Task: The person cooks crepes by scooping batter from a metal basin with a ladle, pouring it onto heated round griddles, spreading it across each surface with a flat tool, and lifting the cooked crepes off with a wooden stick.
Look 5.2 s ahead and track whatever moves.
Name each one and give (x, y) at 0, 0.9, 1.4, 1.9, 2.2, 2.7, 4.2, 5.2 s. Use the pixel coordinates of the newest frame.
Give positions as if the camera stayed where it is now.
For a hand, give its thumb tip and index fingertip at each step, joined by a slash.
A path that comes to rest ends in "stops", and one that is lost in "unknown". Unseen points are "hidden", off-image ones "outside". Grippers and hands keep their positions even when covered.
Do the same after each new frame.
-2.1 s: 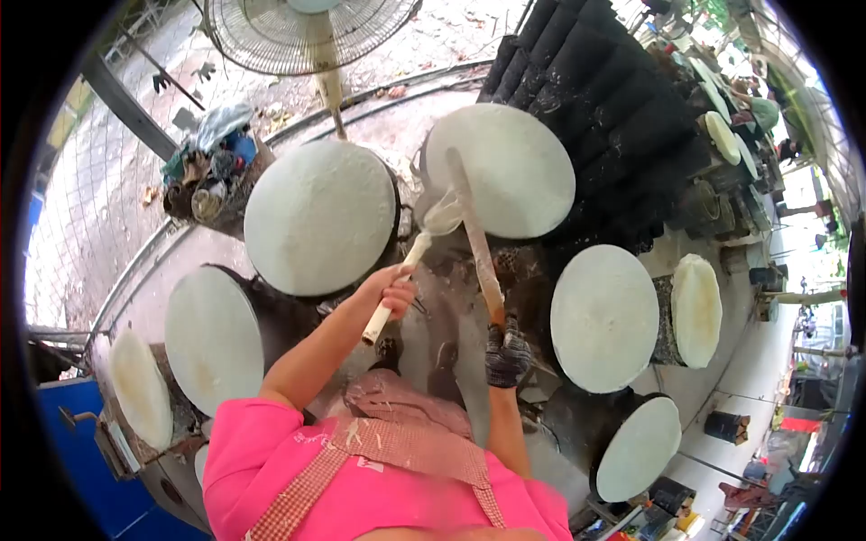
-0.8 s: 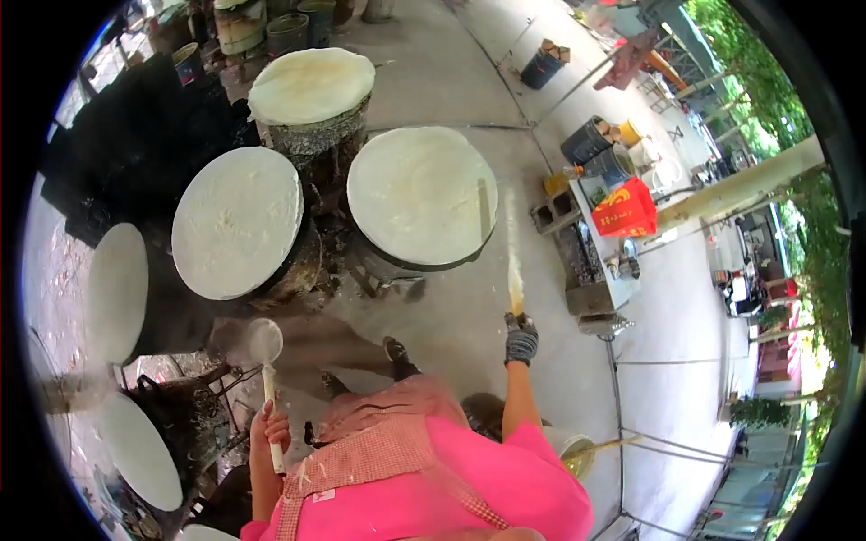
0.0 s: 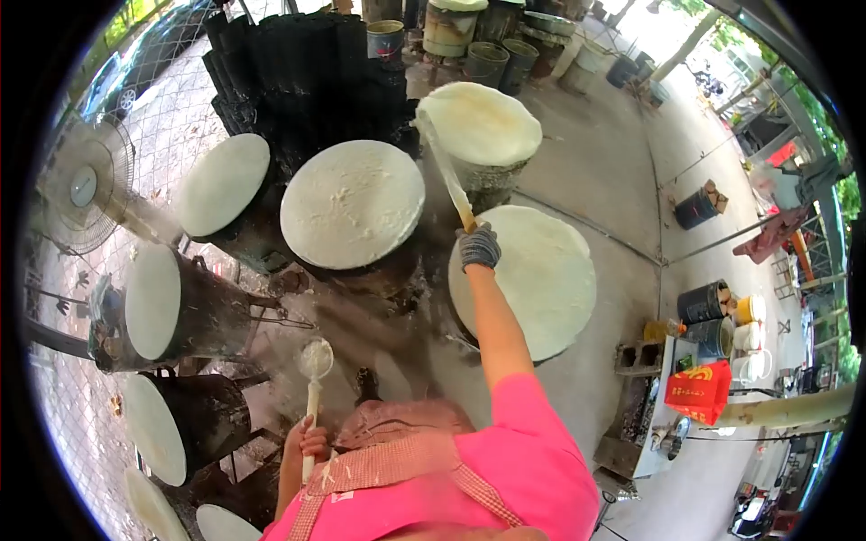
ladle with a pale handle: (313, 399) (254, 346) (241, 348) (252, 337) (259, 332) (246, 421) (231, 510) outside
long flat wooden spreading stick: (448, 176) (614, 144) (494, 57) (579, 65) (553, 119) (324, 121) (187, 480) (107, 469)
thin round pale crepe: (528, 281) (599, 289) (573, 183) (480, 93) (478, 128) stops
thin round crepe with a browned spot: (153, 429) (153, 429) (153, 429) (153, 429) (153, 429) (153, 429) (153, 429) (129, 423)
left hand: (308, 415)/(304, 434) (246, 360)/(238, 373) (239, 363)/(235, 377) (249, 354)/(249, 369) (256, 351)/(258, 357) (247, 419)/(248, 416) (237, 512)/(232, 508) outside
right hand: (463, 232)/(486, 231) (631, 230)/(648, 233) (556, 86)/(573, 83) (549, 88)/(547, 92) (527, 150)/(525, 158) (308, 183)/(315, 178) (184, 438)/(177, 432) (107, 432)/(103, 423)

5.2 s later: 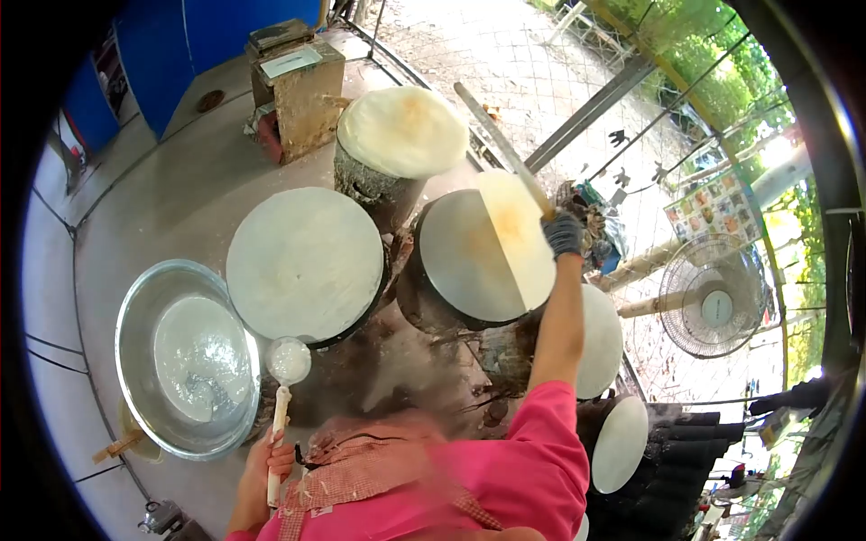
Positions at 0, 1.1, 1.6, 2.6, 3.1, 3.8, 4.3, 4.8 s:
ladle with a pale handle: (281, 410) (307, 402) (279, 432) (171, 398) (173, 371) hidden (133, 424) (364, 380)
long flat wooden spreading stick: (506, 151) (500, 118) (438, 117) (177, 378) (183, 364) (57, 285) (226, 357) (445, 366)
thin round crepe with a browned spot: (517, 237) (405, 123) (404, 131) stops
left hand: (278, 430)/(283, 423) (314, 425)/(327, 443) (284, 441)/(289, 433) (173, 397)/(172, 397) (178, 373)/(183, 373) unknown
right hand: (543, 216)/(552, 214) (468, 138)/(467, 143) (442, 153)/(451, 154) (195, 368)/(203, 356) (202, 369)/(211, 359) (132, 334)/(125, 318) (309, 410)/(316, 399) (478, 418)/(480, 405)

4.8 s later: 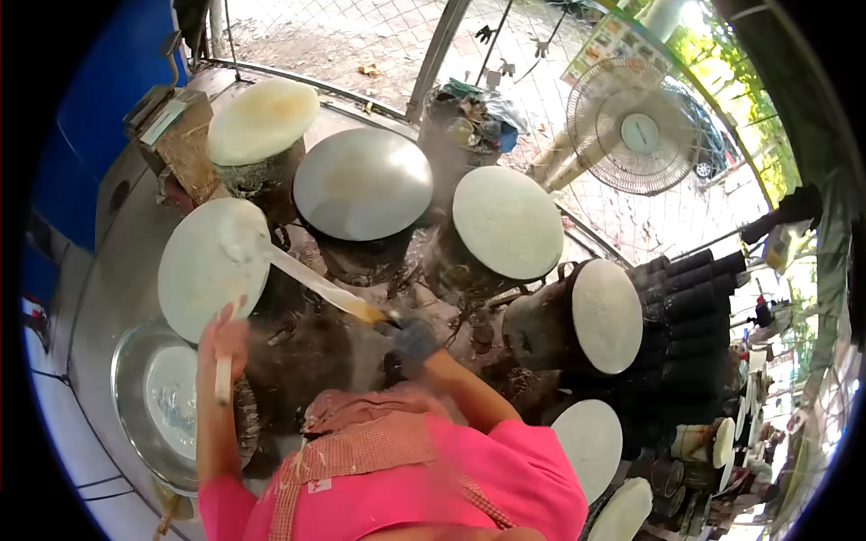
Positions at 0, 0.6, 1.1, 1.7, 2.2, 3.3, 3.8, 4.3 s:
ladle with a pale handle: (230, 318) (357, 167) (337, 107) (272, 241) (274, 252) (271, 285) (265, 307) (263, 331)
long flat wooden spreading stick: (325, 288) (408, 186) (417, 165) (396, 177) (389, 169) (356, 161) (350, 182) (367, 200)
left hand: (225, 308)/(240, 301) (357, 176)/(352, 163) (331, 138)/(329, 113) (267, 277)/(261, 249) (274, 285)/(266, 262) (291, 318)/(275, 302) (282, 333)/(275, 326) (285, 355)/(278, 350)
right hand: (381, 328)/(383, 315) (434, 232)/(441, 233) (418, 209)/(418, 216) (399, 200)/(401, 204) (401, 206)/(404, 200) (407, 179)/(406, 183) (403, 184)/(404, 184) (424, 185)/(422, 188)

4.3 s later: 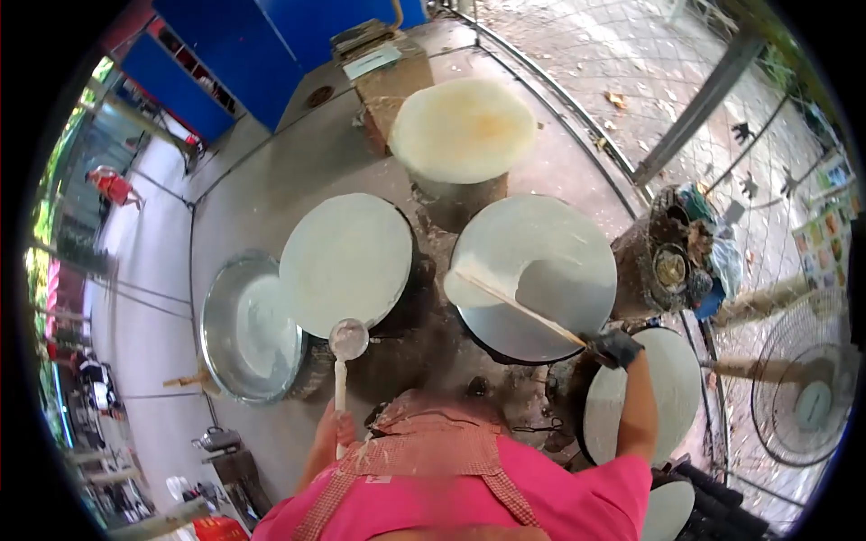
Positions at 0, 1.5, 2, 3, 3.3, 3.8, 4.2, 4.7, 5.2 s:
ladle with a pale handle: (341, 379) (257, 394) (304, 393) (352, 382) (328, 367) (360, 342) (435, 312) (383, 363) (317, 432)
long flat wooden spreading stick: (522, 310) (523, 354) (542, 344) (531, 299) (534, 329) (543, 326) (580, 360) (484, 385) (454, 384)
left hand: (344, 414)/(344, 402) (250, 421)/(248, 427) (287, 416)/(280, 424) (331, 397)/(336, 405) (316, 382)/(321, 382) (353, 343)/(344, 357) (439, 323)/(439, 328) (377, 367)/(375, 374) (317, 433)/(320, 436)
right hand: (588, 334)/(585, 334) (493, 391)/(498, 389) (514, 393)/(519, 393) (540, 357)/(557, 354) (525, 380)/(522, 373) (549, 375)/(560, 369) (545, 408)/(555, 414) (487, 429)/(500, 428) (472, 452)/(482, 453)

